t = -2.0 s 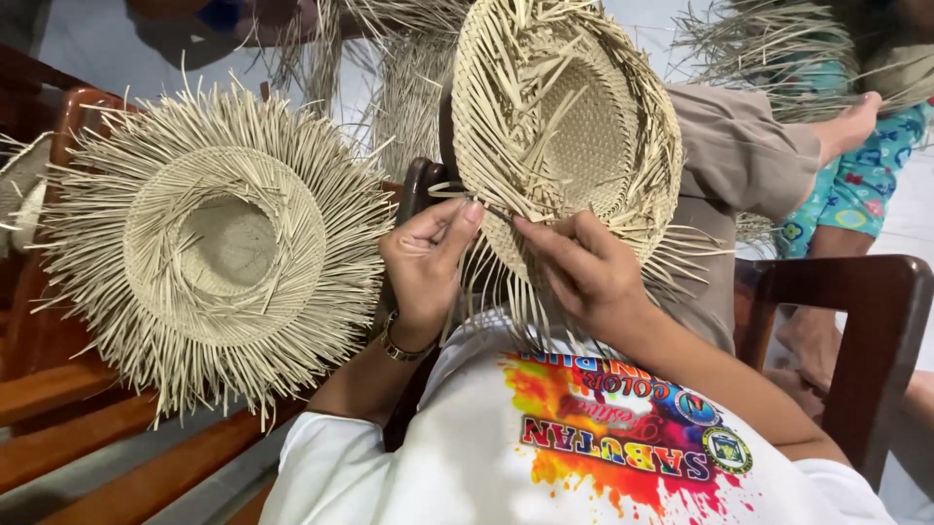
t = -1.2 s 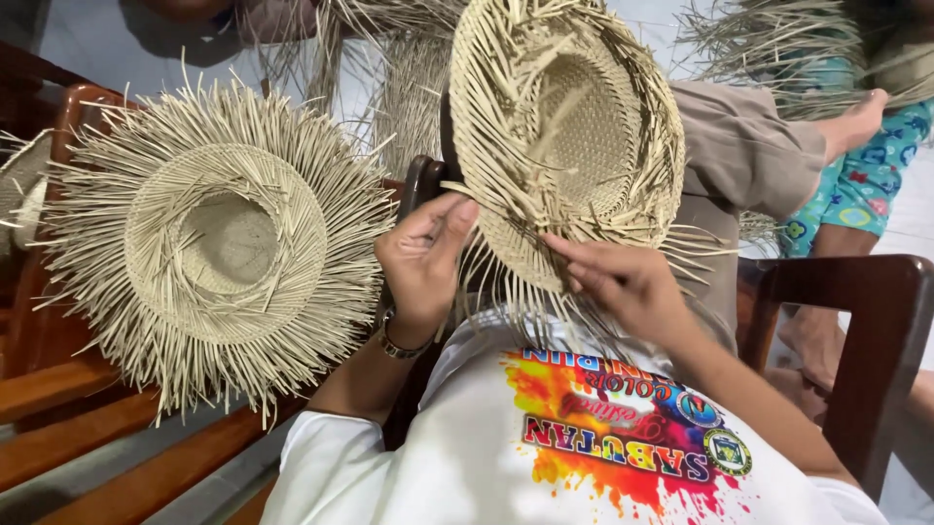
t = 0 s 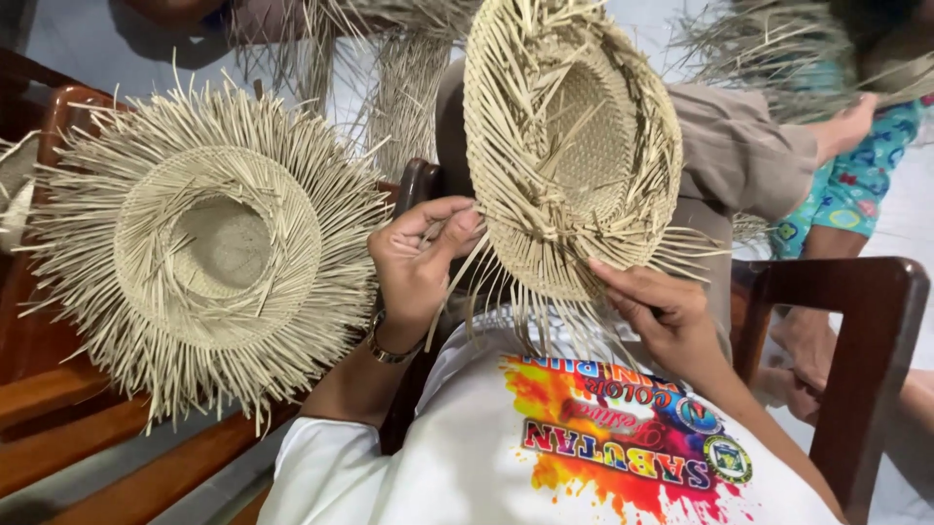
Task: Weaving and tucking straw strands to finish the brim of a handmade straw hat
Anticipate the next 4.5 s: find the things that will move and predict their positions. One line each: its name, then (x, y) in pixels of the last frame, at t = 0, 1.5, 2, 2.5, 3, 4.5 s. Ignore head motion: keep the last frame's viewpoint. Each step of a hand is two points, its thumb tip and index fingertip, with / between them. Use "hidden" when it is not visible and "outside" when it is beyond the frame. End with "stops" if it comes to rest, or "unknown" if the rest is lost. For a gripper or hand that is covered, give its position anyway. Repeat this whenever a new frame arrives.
left hand: (470, 213)/(469, 200) (467, 228)/(472, 219) (481, 229)/(485, 227) (480, 221)/(487, 226) (465, 211)/(480, 224) (481, 236)/(488, 231)
right hand: (607, 291)/(591, 265) (597, 292)/(575, 268) (599, 288)/(581, 266) (600, 291)/(582, 268) (597, 291)/(579, 268) (536, 185)/(539, 167)

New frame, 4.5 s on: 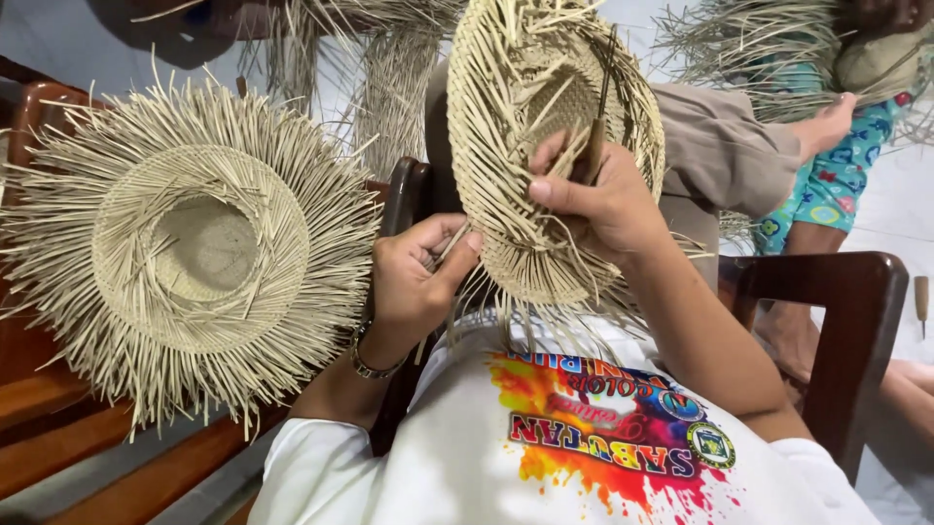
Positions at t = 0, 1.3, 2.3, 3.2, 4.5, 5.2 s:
wooden-handled metal weaving needle: (600, 117) (609, 148) (604, 144) (601, 131) (614, 120) (650, 147)
left hand: (474, 239)/(481, 233) (481, 241)/(492, 236) (476, 237)/(489, 222) (482, 240)/(497, 229) (476, 233)/(490, 222) (473, 216)/(476, 219)
right hand: (529, 186)/(532, 169) (527, 221)/(533, 204) (519, 203)/(533, 190) (508, 183)/(524, 174) (509, 171)/(524, 165) (602, 159)/(601, 149)

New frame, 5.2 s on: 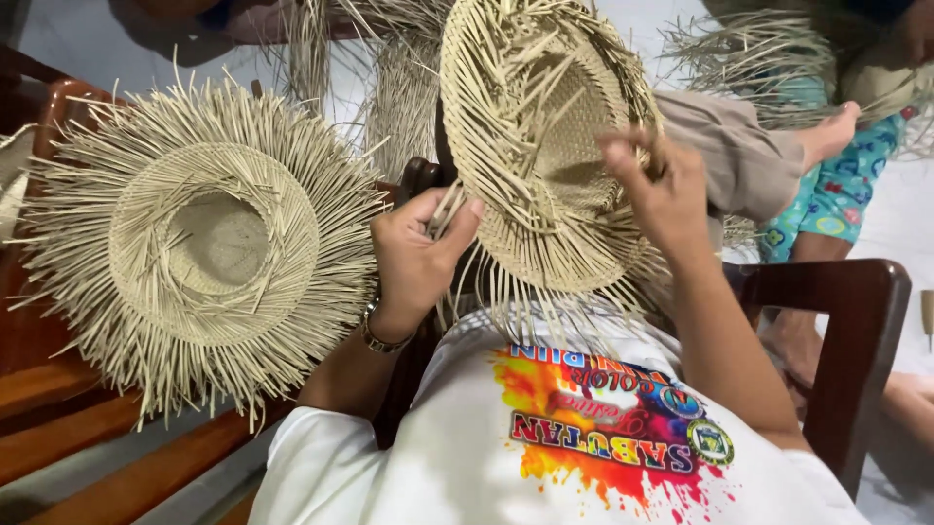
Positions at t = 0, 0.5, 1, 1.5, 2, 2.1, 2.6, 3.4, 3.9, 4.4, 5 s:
straw hat with partly finished brim: (552, 141) (606, 156) (606, 143) (600, 137) (599, 137) (598, 136) (598, 136) (592, 128) stops
wooden-handled metal weaving needle: (648, 139) (621, 162) (592, 186) (562, 212) (557, 213) (556, 216) (557, 216) (543, 208) (537, 209) stops
left hand: (474, 206)/(477, 210) (517, 169)/(521, 175) (517, 174)/(524, 179) (508, 188)/(519, 191) (501, 183)/(515, 187) (506, 185)/(516, 192) (506, 186)/(519, 193) (505, 180)/(516, 185) (487, 173)/(501, 181) (490, 174)/(504, 178) (488, 173)/(505, 189)
right hand: (601, 150)/(600, 141) (559, 230)/(593, 187) (556, 198)/(569, 201) (595, 249)/(567, 217) (590, 252)/(561, 217) (587, 250)/(560, 220) (594, 257)/(565, 217) (567, 242)/(550, 210) (571, 243)/(543, 211) (577, 246)/(546, 212) (561, 242)/(536, 210)

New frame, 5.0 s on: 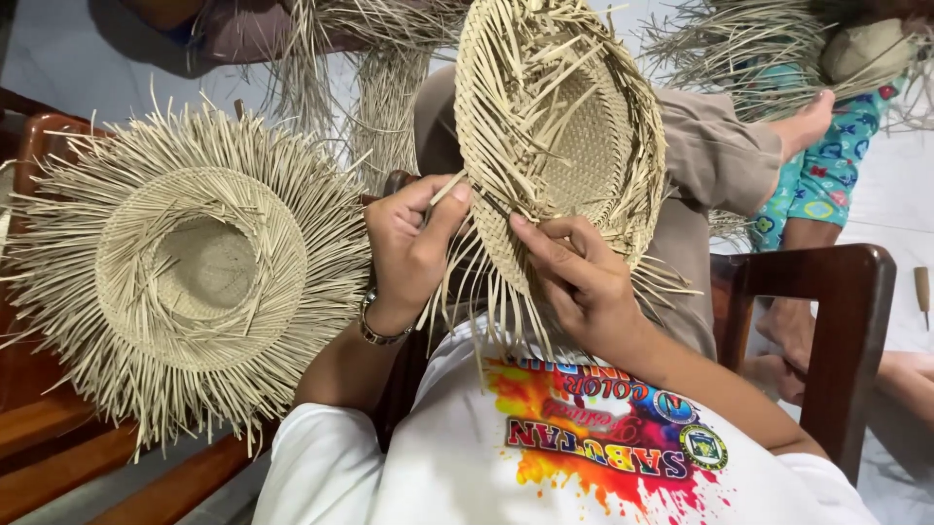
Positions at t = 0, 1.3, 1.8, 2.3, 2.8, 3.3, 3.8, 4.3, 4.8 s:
straw hat with partly finished brim: (560, 143) (548, 139) (546, 140) (548, 140) (545, 139) (540, 143) stops
wooden-handled metal weaving needle: (511, 219) (494, 195) (485, 201) (487, 198) (484, 201) (480, 208) (479, 210) stops
left hand: (465, 189)/(483, 204) (473, 201)/(485, 197) (430, 220)/(459, 211) (447, 180)/(445, 168) (449, 179)/(445, 179) (447, 182)/(447, 190) (444, 190)/(441, 190) (440, 192)/(438, 186) (447, 193)/(438, 178)
right hand: (542, 253)/(514, 223) (527, 219)/(499, 200) (523, 233)/(499, 203) (510, 225)/(497, 202) (509, 232)/(492, 206) (507, 233)/(485, 213) (507, 234)/(482, 214) stops

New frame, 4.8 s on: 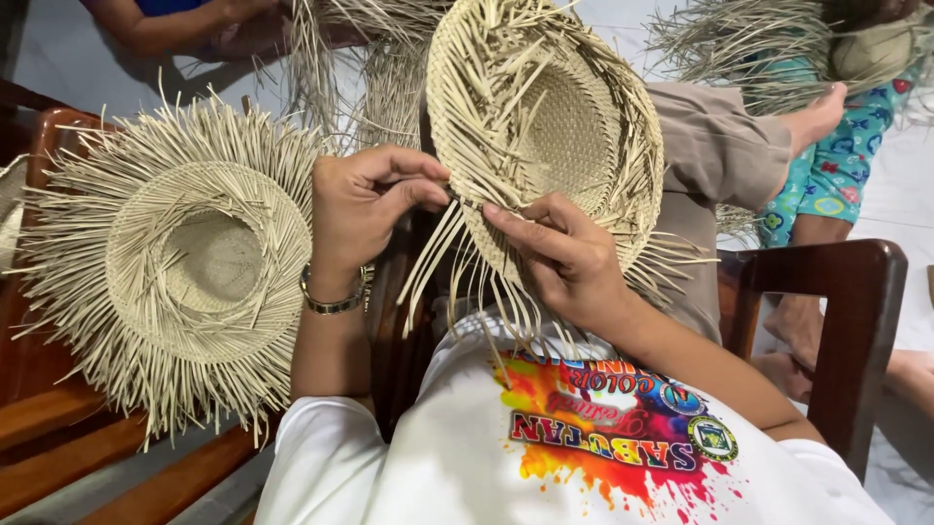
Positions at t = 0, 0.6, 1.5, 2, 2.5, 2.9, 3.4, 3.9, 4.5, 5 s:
wooden-handled metal weaving needle: (480, 207) (491, 199) (532, 233) (552, 248) (558, 255) (571, 239) (543, 230) (511, 221) hidden hidden
left hand: (455, 187)/(446, 172) (478, 201)/(484, 198) (487, 203)/(494, 206) (455, 187)/(459, 174) (456, 192)/(461, 183) (465, 206)/(460, 196) (460, 209)/(470, 198) (461, 206)/(474, 199) (455, 203)/(466, 197) (462, 209)/(467, 204)
right hand: (515, 233)/(487, 213) (525, 226)/(498, 206) (583, 258)/(548, 238) (589, 276)/(562, 247) (588, 281)/(569, 258) (582, 274)/(573, 227) (577, 254)/(525, 225) (556, 258)/(511, 223) (537, 261)/(495, 222) (577, 164)/(571, 139)

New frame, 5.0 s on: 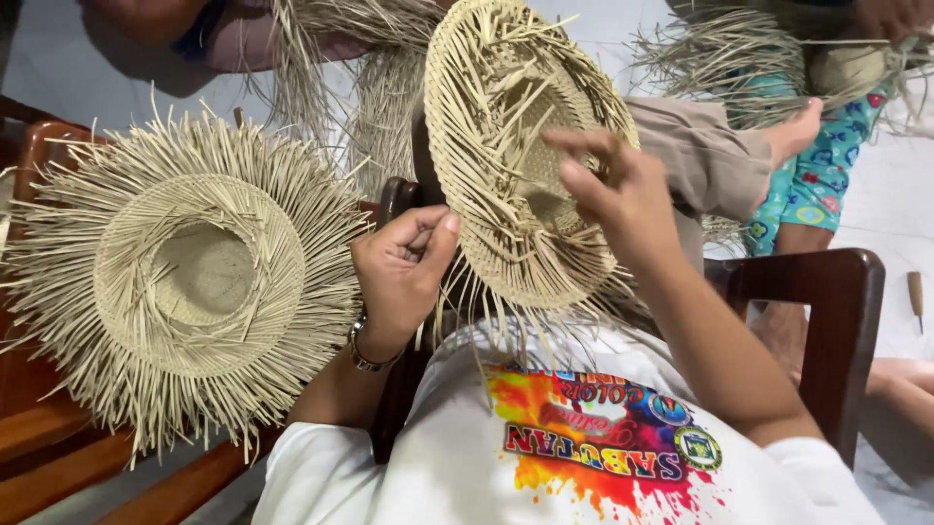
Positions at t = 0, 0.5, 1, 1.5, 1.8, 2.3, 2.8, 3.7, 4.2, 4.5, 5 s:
wooden-handled metal weaving needle: hidden (565, 110) (542, 184) (523, 245) (537, 212) (517, 242) (513, 246) (515, 241) (499, 235) (500, 237) (505, 241)
left hand: (455, 220)/(459, 215) (455, 222)/(463, 210) (458, 227)/(464, 220) (453, 232)/(462, 221) (462, 230)/(471, 223) (462, 243)/(466, 256) (457, 236)/(462, 258) (459, 236)/(472, 250) (458, 231)/(468, 249) (457, 225)/(468, 231) (458, 230)/(472, 236)
right hand: (566, 176)/(560, 152) (483, 143)/(520, 159) (510, 222)/(528, 234) (497, 248)/(503, 242) (516, 226)/(531, 222) (557, 276)/(523, 253) (557, 276)/(520, 252) (552, 260)/(517, 244) (522, 264)/(497, 237) (540, 266)/(503, 244) (555, 271)/(509, 248)

